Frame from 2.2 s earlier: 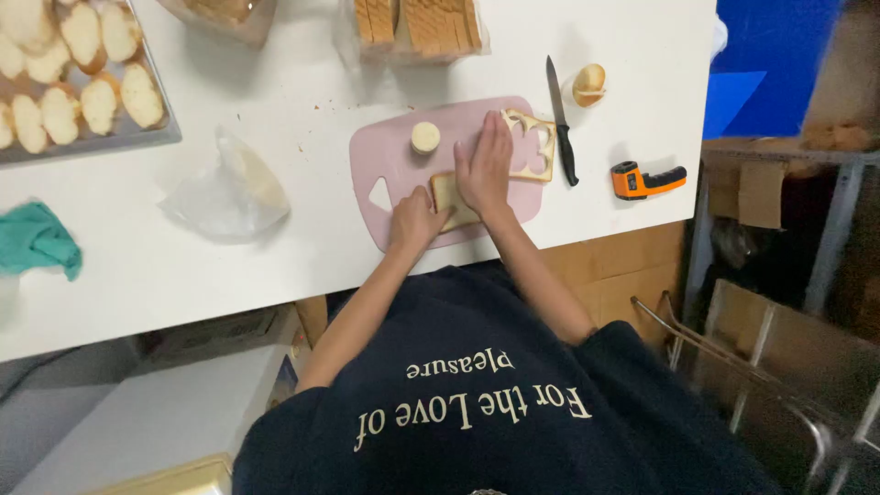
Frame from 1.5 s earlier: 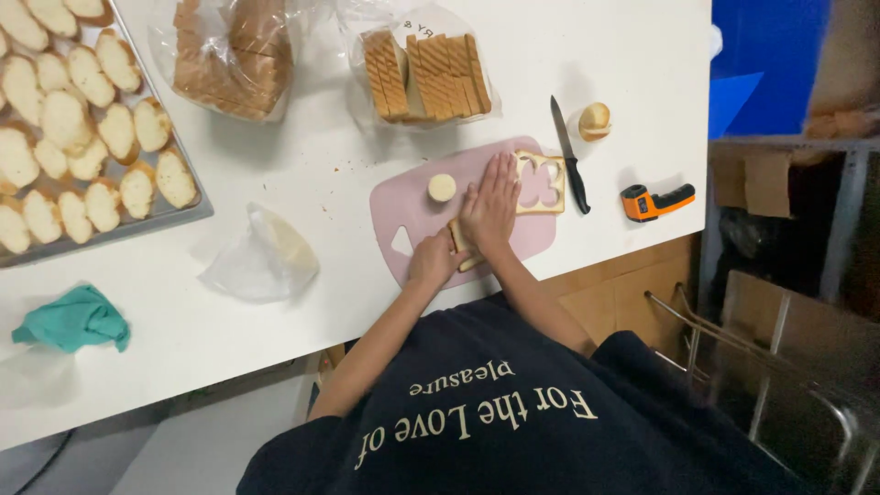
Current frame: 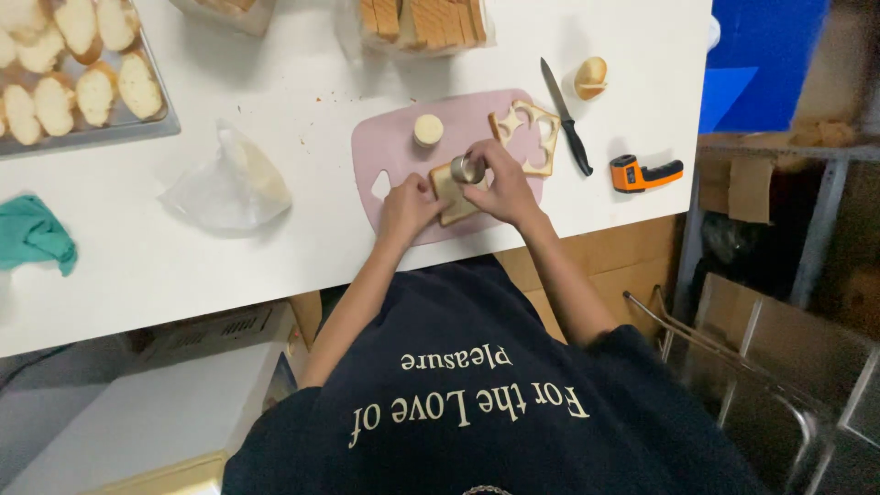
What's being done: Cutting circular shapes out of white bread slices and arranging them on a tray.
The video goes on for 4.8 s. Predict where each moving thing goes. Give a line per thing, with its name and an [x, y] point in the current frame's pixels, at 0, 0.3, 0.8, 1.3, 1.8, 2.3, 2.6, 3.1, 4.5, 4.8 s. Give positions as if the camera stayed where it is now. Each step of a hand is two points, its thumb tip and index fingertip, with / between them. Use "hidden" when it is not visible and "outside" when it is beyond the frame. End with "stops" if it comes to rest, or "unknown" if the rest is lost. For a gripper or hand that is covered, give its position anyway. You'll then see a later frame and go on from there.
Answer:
round metal cutter: [466, 169] [436, 172] [454, 182] hidden hidden hidden hidden [440, 176] [481, 192] hidden
white bread round: hidden [425, 175] [394, 140] [387, 136] stops
left hand: [450, 205]/[427, 188] [431, 191]/[430, 157] [398, 147]/[384, 129] [395, 159]/[395, 146] [415, 174]/[415, 171] [416, 232]/[432, 214] [420, 229]/[434, 212] [426, 226]/[439, 209] [413, 181]/[411, 162] [448, 224]/[452, 204]
right hand: [463, 185]/[474, 163] [437, 193]/[431, 180] [453, 203]/[456, 166] [423, 160]/[462, 118] [416, 157]/[446, 113] [404, 152]/[449, 108] [415, 136]/[467, 113] [437, 195]/[436, 156] [471, 212]/[486, 164] [458, 163]/[496, 127]

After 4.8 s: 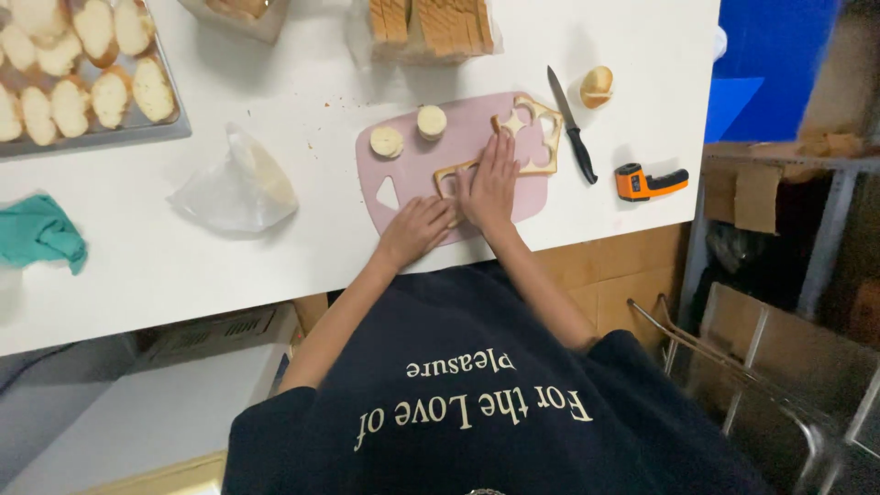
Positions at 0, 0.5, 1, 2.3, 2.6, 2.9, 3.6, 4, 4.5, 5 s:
white bread round: [384, 140] [384, 140] [384, 140] [384, 140] [384, 140] [384, 140] [384, 140] [384, 140] [384, 140] [378, 164]
white bread round: hidden hidden hidden [369, 137] [369, 134] [359, 130] [359, 130] [359, 130] [359, 130] [371, 162]
left hand: [448, 231]/[452, 211] [439, 232]/[452, 215] [439, 231]/[447, 215] [375, 140]/[362, 123] [373, 151]/[362, 130] [379, 182]/[373, 160] [488, 227]/[500, 189] [444, 240]/[445, 223] [431, 238]/[432, 204] [389, 181]/[369, 139]
right hand: [459, 171]/[497, 134] [464, 167]/[493, 132] [464, 164]/[496, 130] [462, 223]/[469, 187] [453, 224]/[457, 191] [454, 225]/[458, 192] [425, 177]/[464, 132] [426, 184]/[455, 140] [463, 161]/[498, 143] [458, 205]/[475, 186]

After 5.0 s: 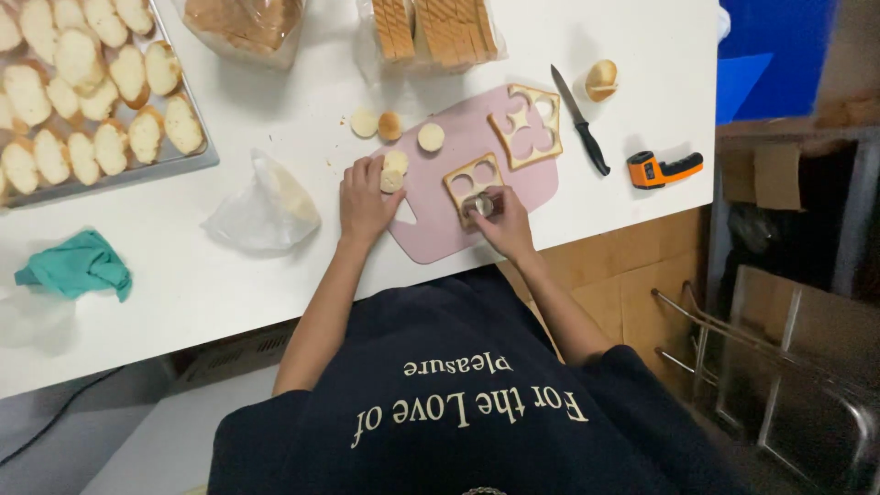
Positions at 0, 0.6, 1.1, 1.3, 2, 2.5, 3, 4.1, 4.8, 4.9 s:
round metal cutter: [480, 206] [458, 133] [526, 162] hidden hidden hidden hidden hidden hidden hidden
white bread slice: [476, 188] [476, 188] [476, 188] [476, 188] [476, 188] [476, 188] [476, 188] [525, 140] [508, 163] [510, 164]
stack of bread rounds: [430, 136] [430, 136] [430, 136] [430, 136] [448, 128] [455, 140] [462, 135] [448, 123] stops
white bread round: [363, 122] [363, 122] [367, 128] [367, 129] [370, 132] [407, 142] [433, 149] [419, 139] stops
browned bread round: [389, 125] [389, 125] [388, 131] [389, 129] [369, 130] hidden hidden hidden hidden hidden
left hand: [403, 194]/[381, 157] [397, 184]/[376, 148] [378, 134]/[377, 100] [386, 143]/[387, 110] [374, 137]/[366, 126] [427, 168]/[429, 162] [415, 162]/[422, 150] [407, 68]/[399, 78] [395, 188]/[376, 146] [395, 187]/[381, 148]
right hand: [472, 212]/[487, 192] [450, 146]/[453, 139] [522, 160]/[525, 145] [476, 158]/[483, 155] [453, 143]/[451, 113] [454, 159]/[459, 123] [460, 166]/[468, 109] [543, 142]/[564, 143] [521, 172]/[540, 164] [520, 169]/[545, 157]

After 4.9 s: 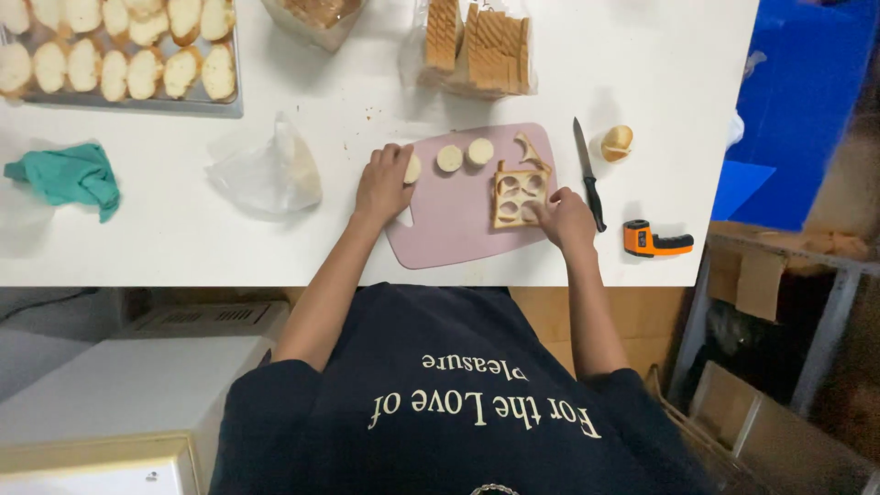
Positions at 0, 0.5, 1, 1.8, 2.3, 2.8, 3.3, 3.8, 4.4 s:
white bread slice: [521, 199] [517, 197] [503, 195] stops
white bread round: [410, 168] [415, 166] [390, 165] stops
small translucent plastic bag: [267, 172] [267, 172] [267, 172] [267, 172] [267, 172] [267, 172] [267, 172] [267, 172] [249, 144]
empty metal baking tray: hidden hidden hidden hidden hidden [262, 279] [233, 273] [231, 272] [253, 275]
left hand: [411, 189]/[409, 148] [419, 185]/[416, 142] [328, 286]/[329, 298] [308, 193]/[303, 188] [296, 231]/[290, 230] [305, 281]/[294, 285] [291, 250]/[306, 257] [269, 253]/[286, 255] [285, 278]/[282, 272]
right hand: [531, 205]/[555, 201] [507, 199]/[523, 182] [457, 224]/[466, 229] [421, 264]/[415, 255] [425, 265]/[422, 258] [405, 261]/[399, 254] [394, 269]/[389, 263] [300, 249]/[291, 244] [290, 173]/[268, 153]

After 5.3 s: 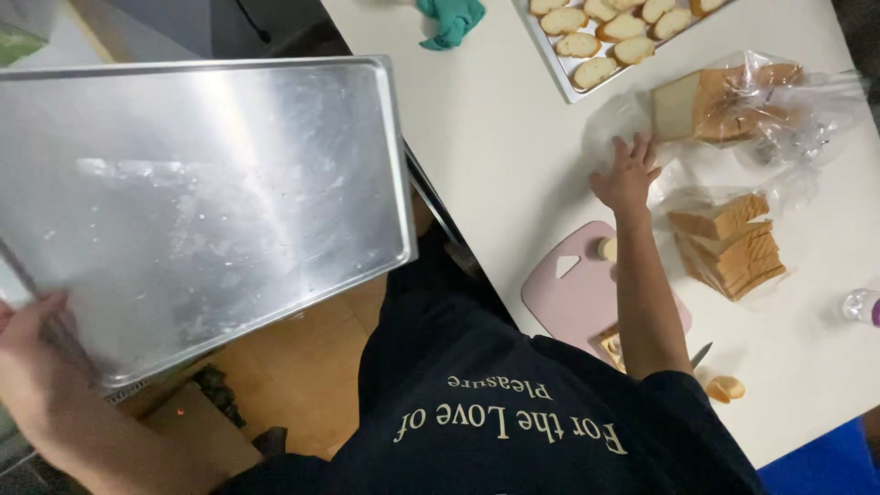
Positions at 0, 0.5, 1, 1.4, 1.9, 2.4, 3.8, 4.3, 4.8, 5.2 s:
small translucent plastic bag: [622, 135] [678, 196] stops
empty metal baking tray: [199, 213] [371, 184] [388, 213] [463, 206] [478, 196] [478, 196] [478, 196] [478, 196] [478, 196] [541, 185]
clear plastic film: [186, 213] [345, 214] [368, 222] [493, 270] [374, 262] hidden hidden hidden hidden hidden
green and pink cloth: hidden hidden hidden hidden hidden hidden hidden hidden outside [594, 182]
left hand: [60, 322]/[46, 299] [250, 205]/[253, 205] [282, 205]/[286, 206] [405, 147]/[396, 128] [343, 271]/[346, 260] [410, 235]/[412, 227] unknown
right hand: [597, 175]/[616, 138] [393, 211]/[418, 167] [413, 236]/[414, 228] [540, 255]/[535, 251] [463, 271]/[459, 256] [496, 283]/[492, 277] [685, 129]/[691, 110] [686, 205]/[696, 189] [688, 219]/[704, 191] [581, 186]/[588, 162]

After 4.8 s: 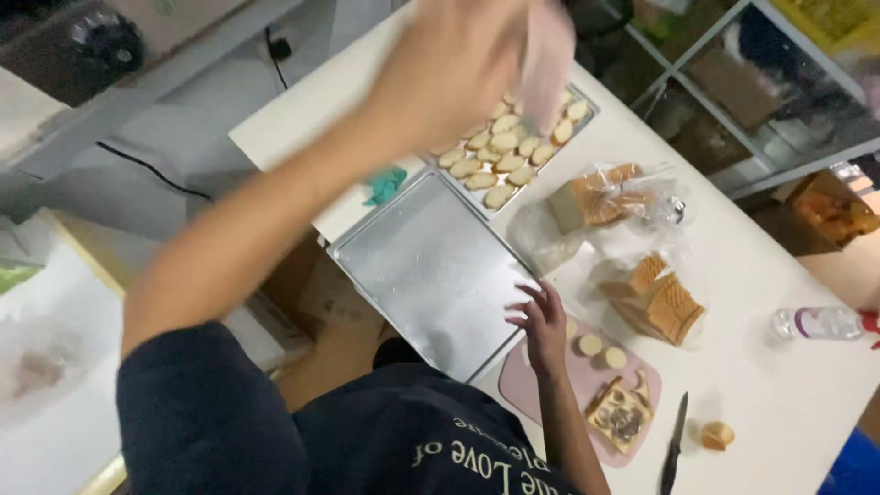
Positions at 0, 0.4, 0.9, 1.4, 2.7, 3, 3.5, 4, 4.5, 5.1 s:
empty metal baking tray: [435, 272] [420, 305] [436, 314] [419, 325] [416, 337] [419, 331] [426, 327] [429, 323] [428, 333] [386, 313]
green and pink cloth: [545, 66] [466, 294] [417, 245] [471, 299] [414, 267] [345, 308] [358, 339] [399, 319] [429, 383] outside
left hand: [506, 141]/[526, 104] [351, 310]/[333, 299] [339, 307]/[342, 312] [300, 322]/[311, 332] [295, 334]/[297, 330] [291, 334]/[297, 329] [291, 331]/[292, 329] [298, 321]/[306, 337] [295, 323]/[306, 324] [271, 295]/[271, 310]
right hand: [530, 305]/[538, 281] [456, 299]/[458, 280] [399, 277]/[404, 260] [466, 320]/[462, 302] [389, 300]/[389, 269] [341, 341]/[338, 304] [369, 368]/[355, 337] [372, 353]/[386, 313] [428, 409]/[431, 373] outside

